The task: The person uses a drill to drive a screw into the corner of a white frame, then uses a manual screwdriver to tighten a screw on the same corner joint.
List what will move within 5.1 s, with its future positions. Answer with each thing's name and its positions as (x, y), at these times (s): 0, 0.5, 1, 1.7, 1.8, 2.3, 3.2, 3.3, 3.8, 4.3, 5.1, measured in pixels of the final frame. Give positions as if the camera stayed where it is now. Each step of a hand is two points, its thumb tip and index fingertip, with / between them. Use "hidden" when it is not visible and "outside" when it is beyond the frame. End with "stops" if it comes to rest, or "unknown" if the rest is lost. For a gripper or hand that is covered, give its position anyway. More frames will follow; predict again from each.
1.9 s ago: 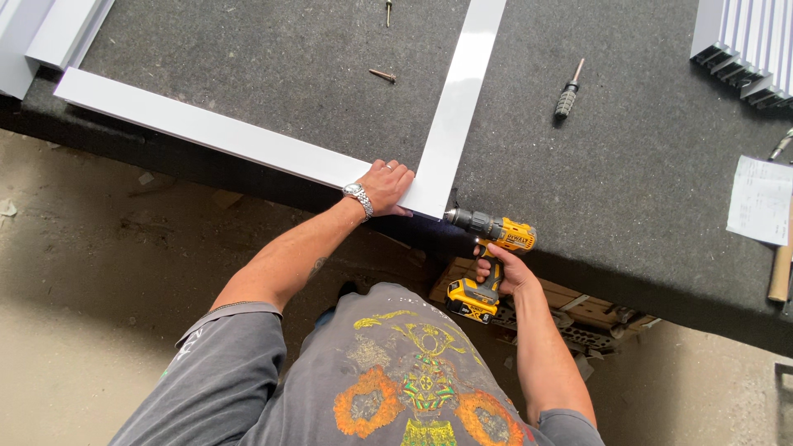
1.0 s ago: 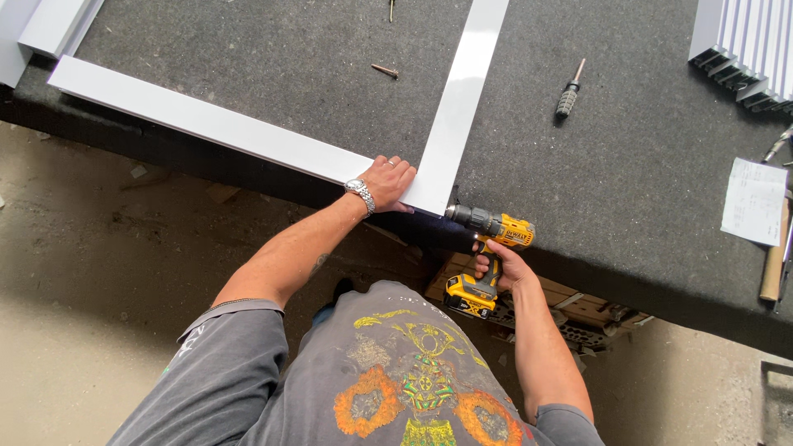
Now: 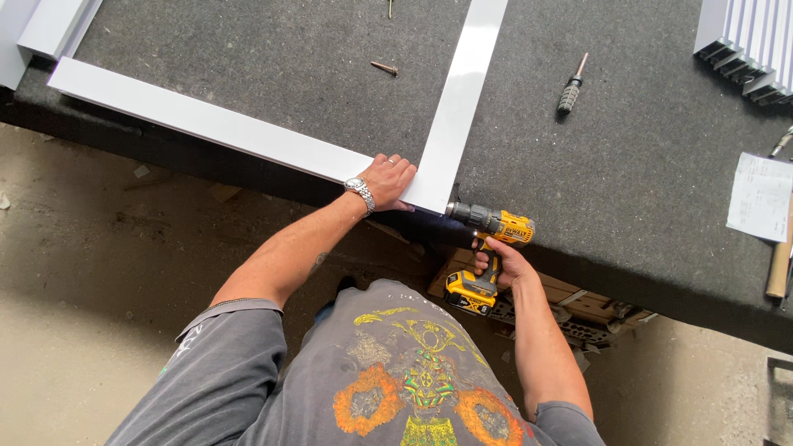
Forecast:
yellow and black cordless drill: (494, 242) (492, 242) (492, 246) (559, 264) (583, 261) (587, 201) (545, 246) (546, 247) (543, 249) (539, 249) (550, 234)
metal socket bit: hidden hidden hidden (498, 215) (523, 199) (573, 111) (540, 150) (543, 150) (542, 154) (541, 156) (514, 106)
left hand: (407, 209)/(410, 173) (407, 210)/(409, 174) (404, 211)/(409, 174) (400, 210)/(410, 172) (399, 209)/(410, 170) (401, 213)/(411, 163) (569, 187)/(563, 189) (570, 187)/(563, 187) (570, 191)/(564, 191) (570, 193)/(562, 193) (523, 108)/(532, 119)
right hand: (485, 238)/(475, 244) (482, 242)/(478, 244) (480, 245)/(477, 244) (552, 259)/(543, 266) (576, 256)/(563, 262) (566, 188)/(559, 206) (510, 238)/(509, 246) (509, 238)/(508, 245) (506, 239)/(509, 242) (502, 238)/(507, 238) (526, 233)/(530, 225)

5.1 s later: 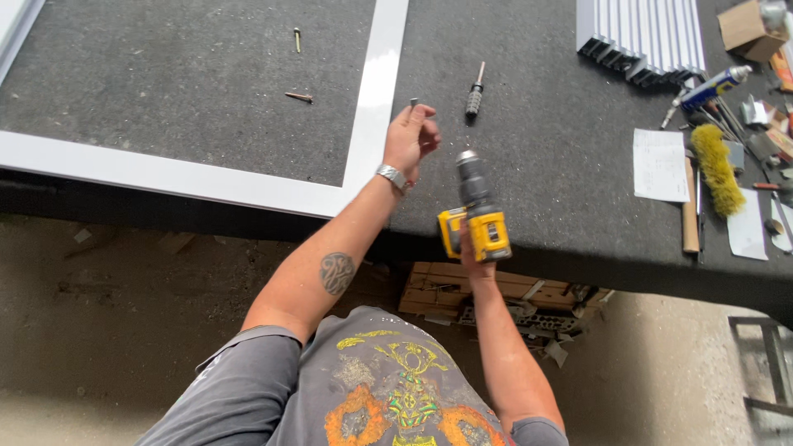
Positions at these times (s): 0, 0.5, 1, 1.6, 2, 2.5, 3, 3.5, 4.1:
yellow and black cordless drill: (478, 221) (522, 146) (529, 143) stops
metal socket bit: (413, 105) (421, 127) (457, 92) (422, 10) outside outside outside (383, 131) (385, 212)
black-handled manual screwdriver: (475, 97) (475, 97) (475, 97) (464, 73) (421, 76) (404, 95) (398, 126) (428, 182) (449, 228)
left hand: (421, 106)/(432, 115) (427, 131)/(432, 131) (460, 98)/(464, 92) (426, 17)/(430, 6) outside outside (347, 9)/(351, 3) (381, 128)/(388, 108) (349, 201)/(345, 183)
right hand: (460, 224)/(463, 216) (503, 134)/(512, 142) (498, 167)/(508, 172) (456, 88)/(471, 84) (408, 96)/(425, 77) (395, 112)/(413, 87) (399, 142)/(395, 130) (439, 192)/(428, 183) (452, 239)/(451, 225)

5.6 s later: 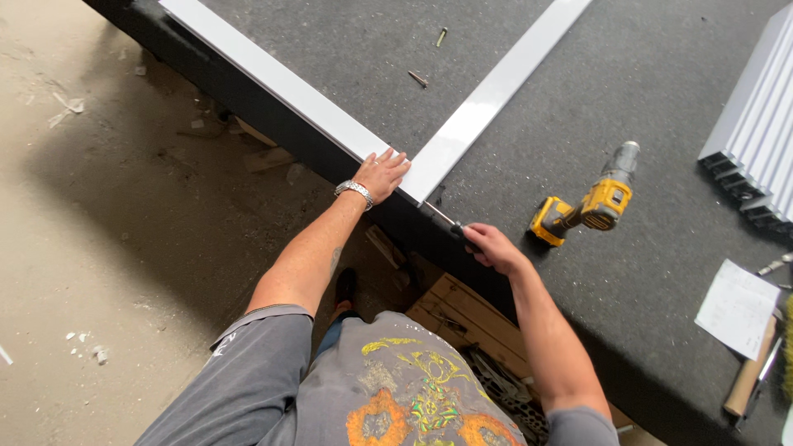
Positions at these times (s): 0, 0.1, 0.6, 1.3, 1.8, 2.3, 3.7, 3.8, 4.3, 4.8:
left hand: (402, 178)/(411, 164) (403, 180)/(412, 166) (404, 181)/(414, 167) (406, 189)/(413, 166) (405, 191)/(411, 165) (404, 192)/(411, 166) (403, 196)/(408, 168) (404, 195)/(408, 167) (404, 195)/(408, 167) (393, 202)/(391, 195)
right hand: (463, 230)/(461, 230) (459, 237)/(464, 232) (456, 236)/(468, 234) (457, 224)/(464, 234) (451, 227)/(463, 240) (454, 224)/(466, 242) (455, 226)/(465, 239) (455, 221)/(460, 243) (455, 219)/(457, 243) (447, 234)/(465, 237)

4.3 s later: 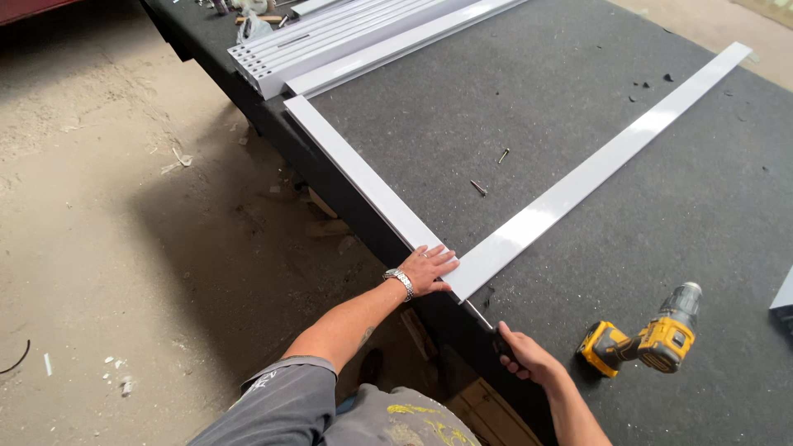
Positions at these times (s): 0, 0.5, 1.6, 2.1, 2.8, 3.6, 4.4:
left hand: (450, 291)/(458, 264) (438, 294)/(437, 287) (429, 288)/(431, 283) (428, 253)/(417, 265) (435, 260)/(420, 269) (435, 265)/(420, 273) (439, 269)/(426, 278)
right hand: (498, 325)/(498, 349) (488, 338)/(505, 345) (488, 339)/(501, 332) (486, 337)/(505, 343) (480, 338)/(494, 345) (482, 343)/(495, 335) (484, 340)/(501, 347)

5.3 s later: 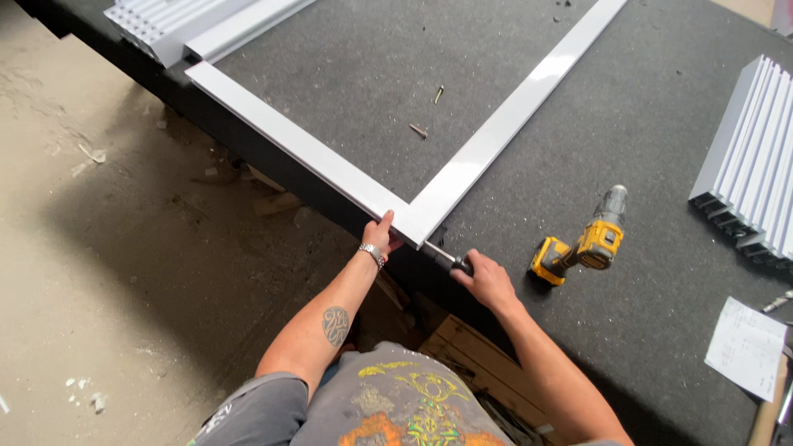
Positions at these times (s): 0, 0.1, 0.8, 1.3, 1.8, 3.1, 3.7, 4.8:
left hand: (388, 210)/(381, 222) (387, 209)/(381, 221) (385, 210)/(380, 222) (386, 211)/(380, 223) (389, 212)/(385, 224) (394, 215)/(390, 224) (398, 242)/(390, 242) (394, 245)/(390, 239)
right hand: (454, 273)/(466, 265) (451, 270)/(466, 263) (450, 264)/(465, 266) (445, 266)/(461, 270) (449, 270)/(465, 263) (452, 263)/(457, 279) (447, 278)/(452, 275) (445, 276)/(451, 271)

